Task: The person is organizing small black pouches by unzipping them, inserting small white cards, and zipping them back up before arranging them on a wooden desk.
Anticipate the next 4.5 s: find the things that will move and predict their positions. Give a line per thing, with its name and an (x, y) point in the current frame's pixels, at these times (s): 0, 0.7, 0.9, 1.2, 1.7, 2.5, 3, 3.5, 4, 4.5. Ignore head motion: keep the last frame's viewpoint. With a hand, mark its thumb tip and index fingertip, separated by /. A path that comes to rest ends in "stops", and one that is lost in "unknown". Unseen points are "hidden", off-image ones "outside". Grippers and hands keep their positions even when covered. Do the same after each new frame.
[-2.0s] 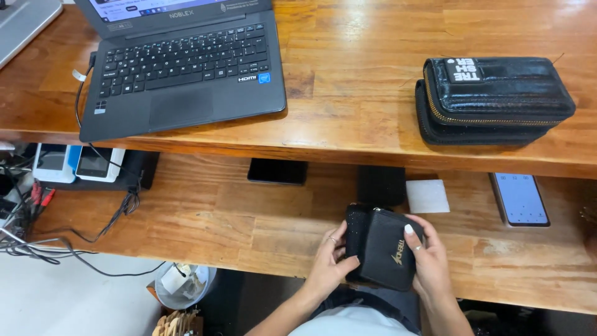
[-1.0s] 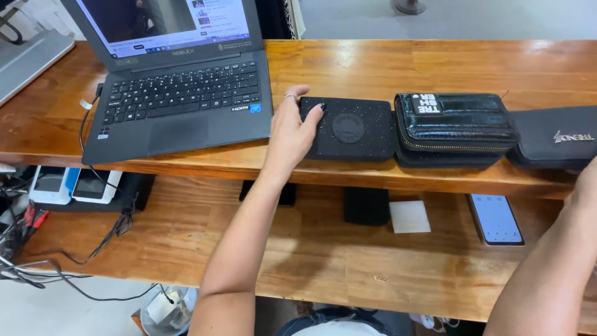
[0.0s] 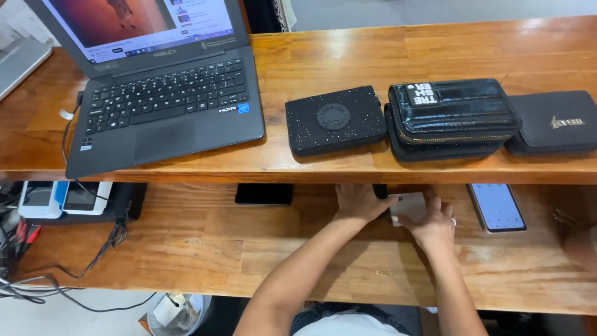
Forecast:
black speckled pouch with round logo: (375, 193) (385, 251) (387, 261) (375, 255) (367, 245) (366, 240) (370, 238) (369, 236) (372, 234) (355, 224)
small white card: (409, 209) (401, 221) (401, 221) (401, 221) (401, 221) (409, 223) (398, 246) (371, 244) hidden hidden
left hand: (395, 197)/(369, 172) (372, 289)/(378, 201) (369, 304)/(381, 215) (373, 269)/(373, 212) (361, 244)/(368, 213) (357, 244)/(341, 198) (358, 248)/(343, 200) (367, 256)/(340, 203) (360, 240)/(346, 206) (349, 226)/(348, 217)
right hand: (399, 218)/(428, 194) (398, 214)/(388, 214) (396, 223)/(392, 211) (406, 217)/(415, 213) (370, 289)/(372, 286) (411, 234)/(422, 202) (406, 241)/(406, 234) (384, 271)/(380, 221) (365, 266)/(381, 221) (367, 269)/(383, 244)

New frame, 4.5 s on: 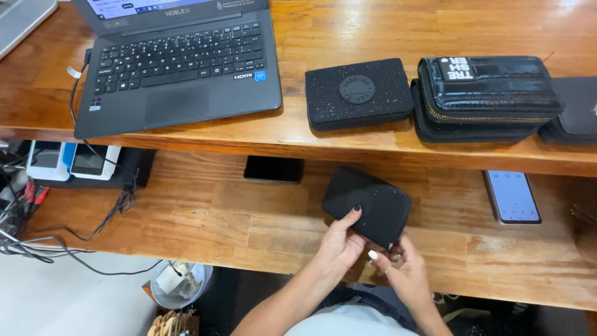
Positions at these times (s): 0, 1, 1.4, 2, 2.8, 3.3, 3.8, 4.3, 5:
black speckled pouch with round logo: (358, 93) (358, 93) (358, 93) (358, 93) (358, 93) (358, 93) (358, 93) (358, 93) (371, 106)
black speckled pouch with round logo: (367, 207) (392, 265) (412, 233) (292, 70) (361, 94) (359, 234) (348, 208) (346, 199) (347, 196)
black speckled pouch with round logo: (476, 132) (476, 132) (476, 132) (476, 132) (476, 132) (476, 132) (476, 132) (476, 132) (467, 111)
glossy black pouch with white lettering: (489, 89) (489, 89) (489, 89) (489, 89) (482, 90) (498, 209) (415, 208) (412, 206) (419, 205)
left hand: (359, 210)/(358, 201) (381, 271)/(379, 247) (372, 225)/(378, 180) (263, 92)/(203, 43) (329, 99)/(293, 58) (331, 229)/(322, 187) (331, 207)/(312, 175) (351, 220)/(329, 180) (370, 147)/(365, 64)
right hand: (375, 253)/(392, 229) (415, 224)/(408, 218) (456, 222)/(477, 199) (374, 148)/(349, 49) (477, 150)/(483, 36) (488, 260)/(502, 163) (410, 244)/(408, 187) (409, 239)/(404, 187) (473, 151)/(455, 72)

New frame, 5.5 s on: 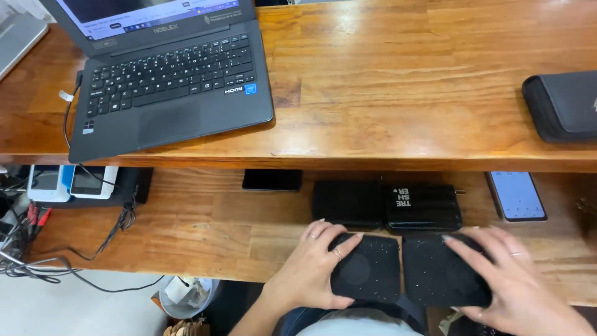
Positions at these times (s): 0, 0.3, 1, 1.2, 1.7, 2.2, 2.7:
black pouch with gold lettering: (565, 106) (565, 106) (565, 106) (565, 106) (565, 106) (564, 106) (409, 245)
black speckled pouch with round logo: (362, 268) (354, 250) (340, 251) (341, 253) (344, 254) (332, 261) (332, 261)
black speckled pouch with round logo: (449, 271) (423, 255) (419, 252) (419, 257) (422, 257) (410, 279) (410, 279)
glossy black pouch with white lettering: (423, 206) (423, 206) (415, 204) (415, 208) (416, 208) (411, 205) (411, 205)
left hand: (352, 303)/(360, 238) (349, 283)/(349, 230) (332, 221)/(315, 191) (330, 218)/(317, 192) (333, 219)/(311, 190) (331, 225)/(315, 196) (381, 241)/(384, 227)
right hand: (459, 316)/(449, 239) (430, 291)/(424, 240) (444, 221)/(447, 195) (444, 227)/(448, 202) (446, 226)/(454, 203) (535, 112)/(560, 94) (405, 266)/(442, 216)

